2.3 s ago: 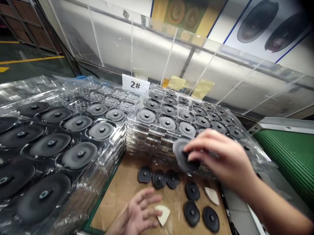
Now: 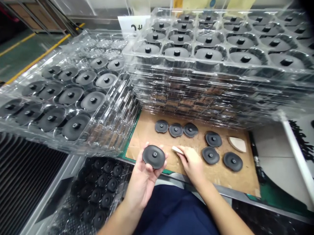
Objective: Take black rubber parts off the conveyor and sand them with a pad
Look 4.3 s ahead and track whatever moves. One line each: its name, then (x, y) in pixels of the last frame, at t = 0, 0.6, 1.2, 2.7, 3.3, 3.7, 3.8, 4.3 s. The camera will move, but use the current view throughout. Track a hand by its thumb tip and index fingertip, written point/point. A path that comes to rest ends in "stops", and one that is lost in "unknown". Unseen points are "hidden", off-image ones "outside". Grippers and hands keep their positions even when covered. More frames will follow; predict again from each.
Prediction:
black oval rubber part: (154, 157) (161, 159) (162, 159) (175, 160) (176, 170) (171, 168) (178, 168) (177, 167)
cream wedge-shaped sanding pad: (178, 150) (170, 158) (173, 170) (196, 158) (172, 159) (166, 154) (169, 181) (205, 172)
left hand: (151, 163)/(146, 142) (163, 170)/(153, 148) (163, 172)/(156, 147) (173, 165)/(174, 147) (179, 175)/(181, 156) (179, 178)/(183, 154) (181, 181)/(184, 155) (170, 171)/(180, 154)
right hand: (178, 152)/(175, 147) (174, 165)/(165, 160) (179, 163)/(173, 160) (198, 162)/(193, 152) (183, 166)/(172, 159) (187, 171)/(173, 161) (188, 183)/(174, 177) (204, 169)/(198, 162)

